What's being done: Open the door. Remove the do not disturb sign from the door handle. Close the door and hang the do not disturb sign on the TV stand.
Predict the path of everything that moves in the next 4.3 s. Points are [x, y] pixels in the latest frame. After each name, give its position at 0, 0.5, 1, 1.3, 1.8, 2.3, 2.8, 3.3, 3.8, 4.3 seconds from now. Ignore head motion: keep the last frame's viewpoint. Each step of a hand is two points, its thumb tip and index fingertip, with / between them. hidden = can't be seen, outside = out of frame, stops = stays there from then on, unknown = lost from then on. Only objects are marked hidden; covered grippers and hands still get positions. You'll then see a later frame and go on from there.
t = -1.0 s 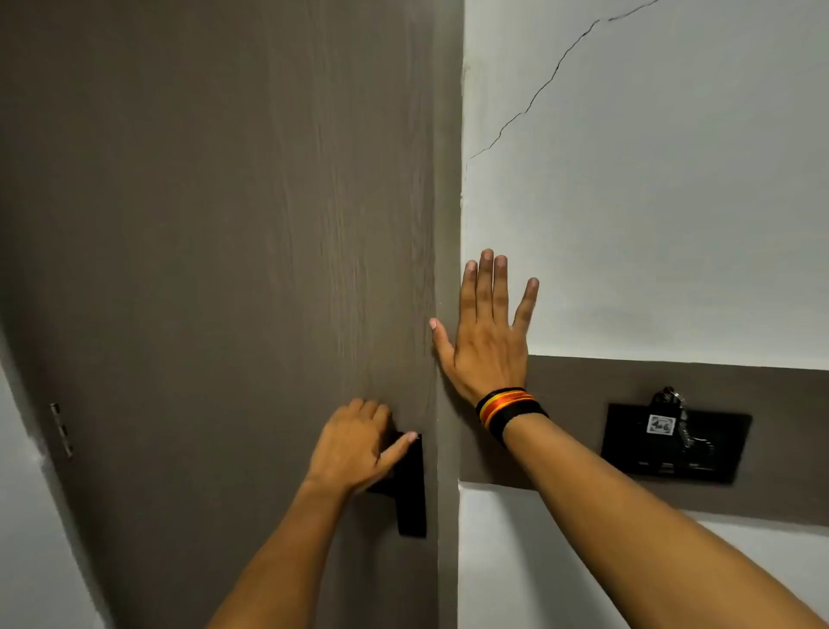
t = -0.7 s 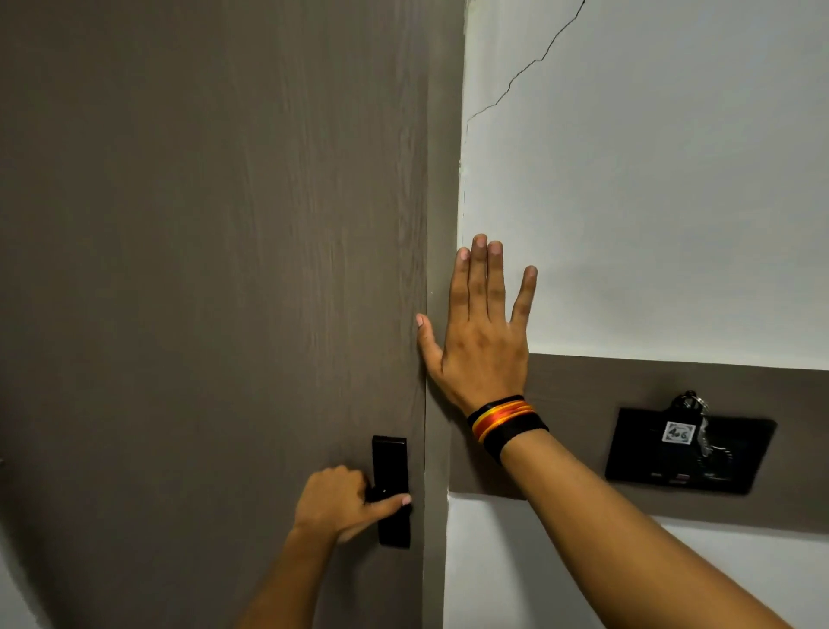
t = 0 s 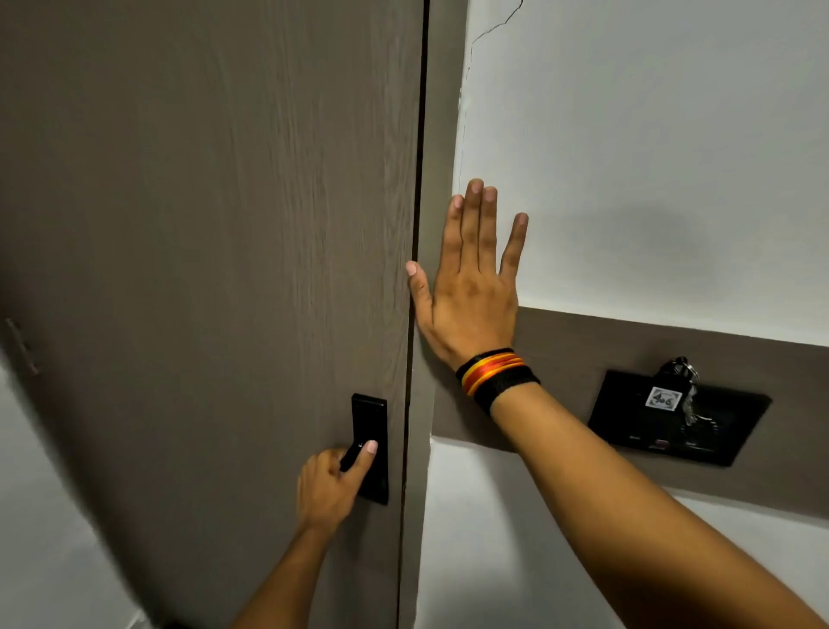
brown wooden door with black lever handle: [233, 298] [197, 308] [61, 382] outside outside outside [76, 354] [163, 328] [220, 307] [239, 300]
white do not disturb sign: hidden [389, 543] outside outside outside [156, 579] [348, 520] [506, 567] [522, 494] [538, 490]
left hand: [376, 443]/[340, 482] [327, 526]/[263, 547] outside outside outside outside outside [315, 539]/[247, 565] [366, 446]/[326, 488] [376, 419]/[352, 461]
right hand: [415, 257]/[464, 197] [411, 488]/[402, 493] outside outside outside [164, 490]/[163, 491] [372, 426]/[372, 434] [458, 436]/[481, 433] [516, 412]/[519, 418] [525, 394]/[533, 408]

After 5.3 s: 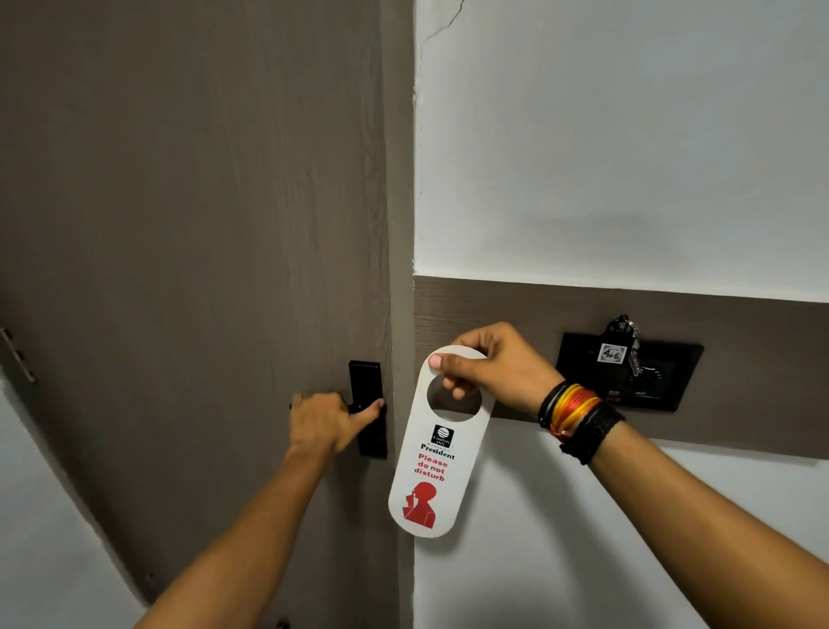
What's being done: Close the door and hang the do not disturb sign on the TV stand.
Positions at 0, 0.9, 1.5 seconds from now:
brown wooden door with black lever handle: [207, 298] [272, 353] hidden
white do not disturb sign: [440, 442] [586, 511] outside
left hand: [379, 397]/[339, 426] [546, 511]/[550, 514] outside
right hand: [434, 359]/[438, 372] [619, 518]/[600, 521] outside

